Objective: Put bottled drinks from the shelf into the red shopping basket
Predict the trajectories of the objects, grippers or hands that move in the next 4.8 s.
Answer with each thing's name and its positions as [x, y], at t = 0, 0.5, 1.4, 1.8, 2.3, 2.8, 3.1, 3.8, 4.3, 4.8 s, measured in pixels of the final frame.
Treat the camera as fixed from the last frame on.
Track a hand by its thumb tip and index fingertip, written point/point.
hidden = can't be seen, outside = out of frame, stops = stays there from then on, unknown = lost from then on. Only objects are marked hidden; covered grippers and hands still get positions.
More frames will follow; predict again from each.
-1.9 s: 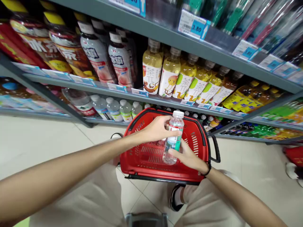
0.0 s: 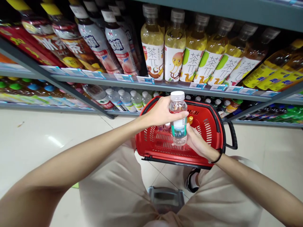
clear bottle with green label: [178, 119] [178, 119] [178, 121] [179, 121] [185, 121] [183, 118] [179, 111] [183, 108] [189, 127] [195, 131]
left hand: [190, 117]/[181, 110] [190, 117]/[182, 111] [191, 116]/[181, 111] [190, 114]/[182, 108] [189, 110]/[187, 104] [182, 99]/[182, 102] [175, 93]/[177, 100] [179, 91]/[177, 95] [192, 123]/[187, 118] [188, 128]/[182, 125]

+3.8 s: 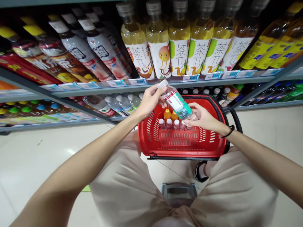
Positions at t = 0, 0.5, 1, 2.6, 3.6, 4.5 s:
clear bottle with green label: [177, 103] [187, 121] [195, 124] [195, 126] [195, 126] hidden
clear bottle with green label: hidden hidden hidden outside hidden [186, 113]
left hand: [169, 86]/[169, 91] [189, 116]/[185, 112] [187, 122]/[182, 120] [158, 111]/[154, 115] unknown
right hand: [185, 124]/[186, 110] [185, 129]/[186, 124] [195, 129]/[198, 124] [183, 116]/[185, 114] unknown

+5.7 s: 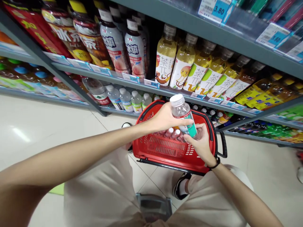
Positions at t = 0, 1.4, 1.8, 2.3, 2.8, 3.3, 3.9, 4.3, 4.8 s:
clear bottle with green label: [184, 119] [184, 124] [183, 124] [184, 124] [184, 122] [190, 123] [185, 115] [183, 119] [171, 134]
left hand: [194, 123]/[188, 114] [196, 124]/[191, 114] [197, 124]/[191, 115] [190, 112]/[188, 110] [187, 107]/[188, 107] [191, 111]/[184, 108] [182, 93]/[183, 106] [184, 105]/[178, 108] [173, 132]/[168, 127]
right hand: [183, 135]/[194, 130] [177, 140]/[187, 135] [178, 140]/[187, 135] [184, 134]/[182, 129] [190, 128]/[179, 132] [198, 123]/[182, 136] [189, 132]/[190, 122] [181, 136]/[187, 121] [183, 146]/[185, 143]

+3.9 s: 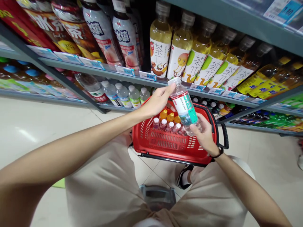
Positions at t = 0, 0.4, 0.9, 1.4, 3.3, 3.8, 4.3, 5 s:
clear bottle with green label: [184, 107] [181, 111] [171, 128] [156, 128] [147, 130] [147, 130] hidden hidden
clear bottle with yellow label: hidden hidden hidden hidden hidden outside [203, 84] [176, 110]
left hand: [179, 82]/[181, 98] [182, 96]/[177, 100] [172, 125]/[168, 121] [157, 133]/[157, 127] [174, 135]/[174, 130] [175, 132]/[176, 129] [180, 103]/[183, 113] [185, 108]/[181, 107]
right hand: [189, 125]/[190, 115] [181, 129]/[187, 114] [184, 139]/[186, 136] [183, 142]/[185, 139] outside outside [188, 102]/[192, 95] [177, 125]/[168, 129]

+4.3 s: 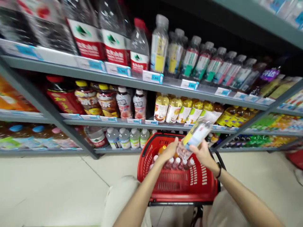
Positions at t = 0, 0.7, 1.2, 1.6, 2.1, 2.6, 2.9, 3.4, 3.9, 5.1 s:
clear bottle with yellow label: [196, 136] [180, 151] [182, 154] [183, 155] [183, 156] [183, 157] [182, 157] [182, 157] [182, 157] [178, 151]
left hand: [181, 142]/[184, 149] [186, 148]/[183, 146] [190, 153]/[182, 147] [190, 155]/[182, 147] [189, 155]/[182, 148] [190, 156]/[182, 148] [189, 156]/[182, 148] [189, 155]/[182, 148] [190, 155]/[182, 149] [174, 139]/[175, 140]
right hand: [189, 146]/[190, 138] [182, 163]/[175, 168] [185, 158]/[177, 173] [186, 158]/[179, 176] [185, 159]/[179, 175] [185, 159]/[177, 174] [184, 160]/[177, 174] [183, 160]/[177, 174] [183, 160]/[177, 174] [183, 163]/[176, 171]

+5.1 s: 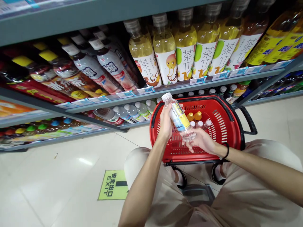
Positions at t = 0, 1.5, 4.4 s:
left hand: [172, 103]/[175, 103] [160, 102]/[169, 99] [193, 134]/[195, 130]
right hand: [190, 129]/[183, 138] [201, 116]/[199, 125] unknown

